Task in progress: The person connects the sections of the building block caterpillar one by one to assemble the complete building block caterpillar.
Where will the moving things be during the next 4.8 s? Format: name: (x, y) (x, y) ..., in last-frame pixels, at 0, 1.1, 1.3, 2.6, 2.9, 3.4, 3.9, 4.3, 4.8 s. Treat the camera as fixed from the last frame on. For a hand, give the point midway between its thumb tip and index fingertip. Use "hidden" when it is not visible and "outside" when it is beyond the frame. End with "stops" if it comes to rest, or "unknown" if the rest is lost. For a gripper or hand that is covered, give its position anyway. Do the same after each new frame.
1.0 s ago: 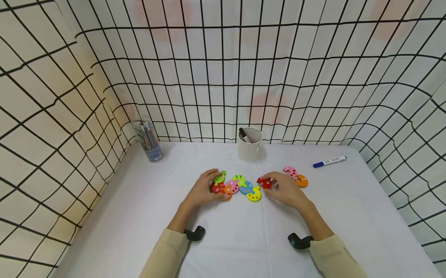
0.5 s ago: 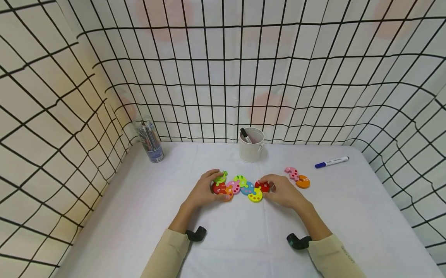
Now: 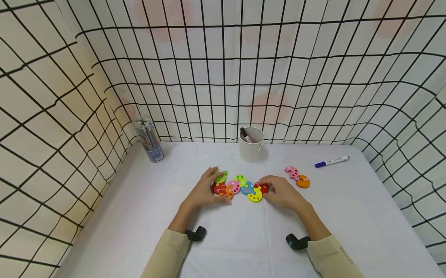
pink caterpillar block: (292, 172) (292, 173) (292, 172) (281, 177) (274, 178) (267, 181) stops
right hand: (263, 190) (292, 176) (293, 173) (282, 177) (276, 179) (269, 182) (269, 184) (270, 183) (288, 180)

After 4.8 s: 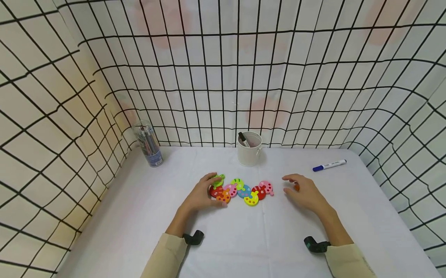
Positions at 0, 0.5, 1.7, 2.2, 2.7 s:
orange caterpillar block: (297, 186) (301, 185) (284, 188) (276, 190) (275, 192)
right hand: (286, 184) (300, 184) (284, 187) (276, 191) (276, 193)

